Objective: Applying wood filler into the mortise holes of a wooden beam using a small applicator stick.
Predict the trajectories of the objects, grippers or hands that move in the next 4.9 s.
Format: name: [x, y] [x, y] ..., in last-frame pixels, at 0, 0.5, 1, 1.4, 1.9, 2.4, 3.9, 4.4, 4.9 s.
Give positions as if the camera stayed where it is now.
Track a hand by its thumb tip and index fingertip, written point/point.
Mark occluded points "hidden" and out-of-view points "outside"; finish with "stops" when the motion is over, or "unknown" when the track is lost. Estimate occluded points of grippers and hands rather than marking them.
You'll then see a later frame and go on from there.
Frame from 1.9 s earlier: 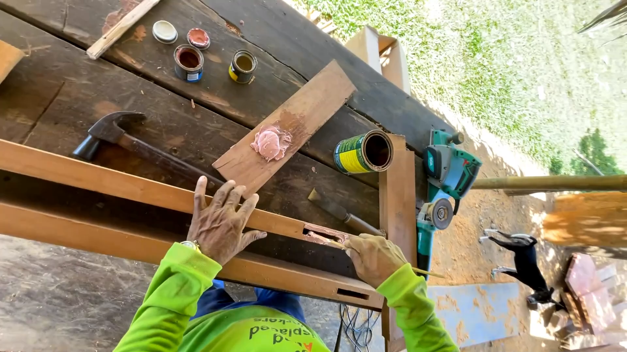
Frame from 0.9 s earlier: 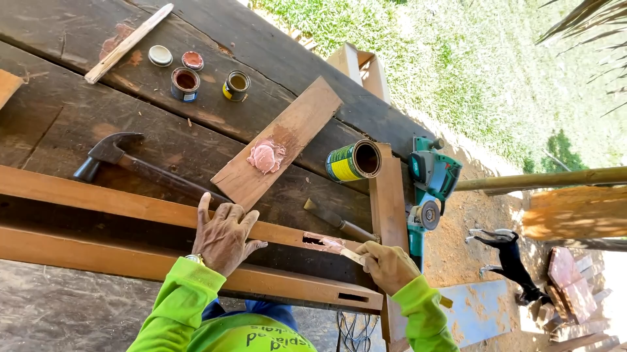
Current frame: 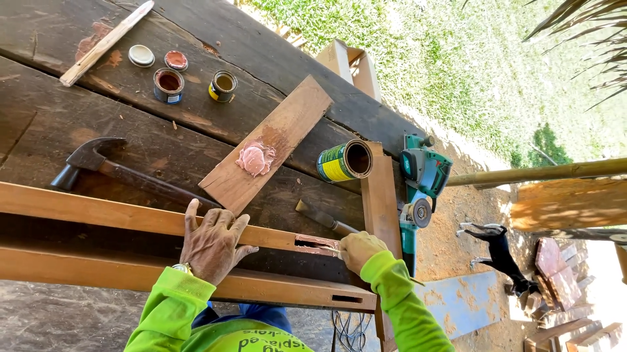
thin wooden applicator stick: [368, 263] [361, 251] [365, 250] [367, 251] [379, 244] [384, 254] [365, 257] [376, 294] [378, 340]
right hand: [342, 252]/[344, 255] [346, 249]/[346, 249] [349, 248]/[348, 248] [348, 247]/[347, 245] [352, 230]/[356, 233] [358, 248]/[362, 247] [336, 243]/[344, 246] [378, 290]/[373, 287] [388, 325]/[375, 313]

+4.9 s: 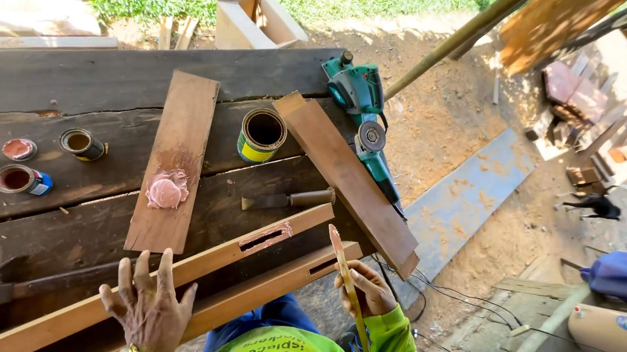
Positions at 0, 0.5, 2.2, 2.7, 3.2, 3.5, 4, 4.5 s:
thin wooden applicator stick: [351, 289] [373, 263] [353, 280] [321, 283] [323, 285] [321, 295] [327, 288] [336, 290]
left hand: [196, 290]/[167, 251] [255, 322]/[241, 276] [241, 318]/[250, 275] unknown
right hand: [354, 270]/[340, 265] [370, 268]/[361, 261] [355, 274]/[351, 269] [326, 283]/[319, 277] [327, 287]/[330, 277] [326, 289]/[328, 278] [324, 288]/[331, 278] [332, 289]/[339, 280]

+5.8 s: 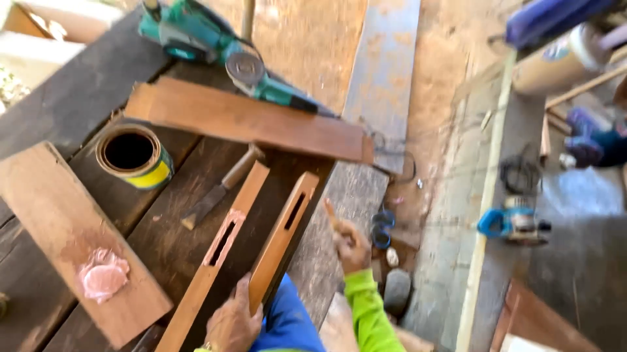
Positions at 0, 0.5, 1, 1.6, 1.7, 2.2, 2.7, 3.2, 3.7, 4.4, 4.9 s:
thin wooden applicator stick: [340, 230] [317, 231] [318, 242] [310, 233] [312, 234] [310, 239] [312, 267] [306, 242] [311, 264] [319, 258] [329, 226]
right hand: [333, 236]/[334, 225] [315, 228]/[317, 215] [318, 236]/[314, 228] [310, 233]/[310, 222] [309, 234]/[309, 225] [309, 236]/[310, 226] [315, 248]/[311, 242] [303, 245]/[302, 232] [309, 264]/[309, 254] [321, 263]/[319, 253] [332, 226]/[327, 219]

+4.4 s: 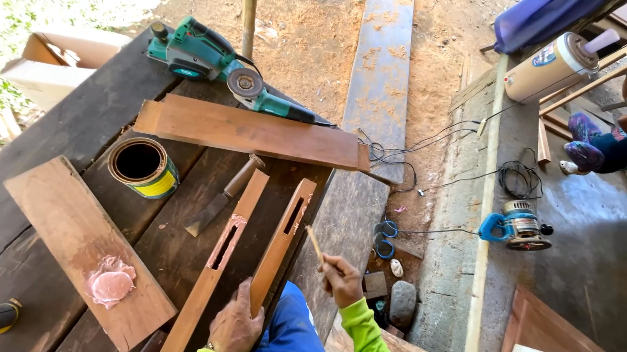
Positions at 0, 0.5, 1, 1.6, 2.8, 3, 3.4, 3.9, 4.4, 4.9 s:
thin wooden applicator stick: [322, 262] [333, 231] [336, 215] [335, 216] [340, 215] [341, 214] [338, 213] [339, 219] stops
right hand: [324, 267]/[322, 257] [335, 231]/[331, 224] [334, 217]/[336, 205] [330, 221]/[329, 214] [342, 219]/[340, 210] [343, 216]/[340, 207] [339, 218]/[336, 207] [341, 220]/[336, 215] [335, 221]/[331, 215] [337, 227]/[334, 218]

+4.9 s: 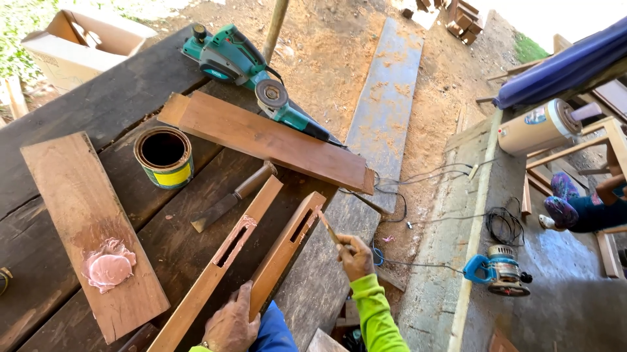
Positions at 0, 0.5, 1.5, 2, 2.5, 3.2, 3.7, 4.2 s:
thin wooden applicator stick: [338, 243] [321, 262] [301, 266] [317, 278] [348, 237] [339, 231] [332, 244] [336, 235]
right hand: [338, 248]/[336, 239] [323, 261]/[321, 254] [307, 259]/[306, 251] [318, 268]/[314, 262] [339, 230]/[337, 224] [342, 229]/[339, 225] [332, 247]/[332, 236] [337, 238]/[335, 229]

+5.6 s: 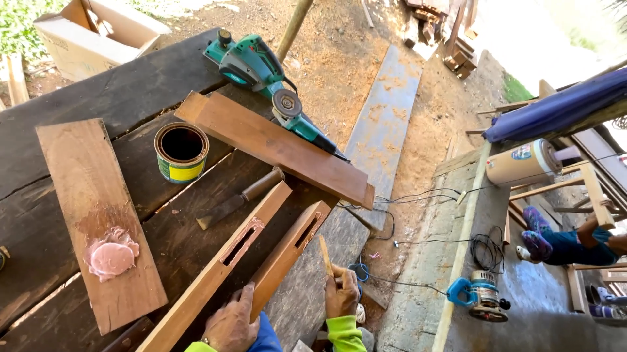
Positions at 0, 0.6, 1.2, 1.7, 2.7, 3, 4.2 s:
thin wooden applicator stick: [329, 271] [334, 258] [335, 268] [360, 247] [344, 246] [344, 244] [360, 239]
right hand: [329, 276]/[332, 268] [335, 263]/[337, 250] [334, 270]/[333, 260] [344, 241]/[344, 236] [345, 245]/[341, 241] [345, 245]/[340, 241] [350, 231]/[350, 225]

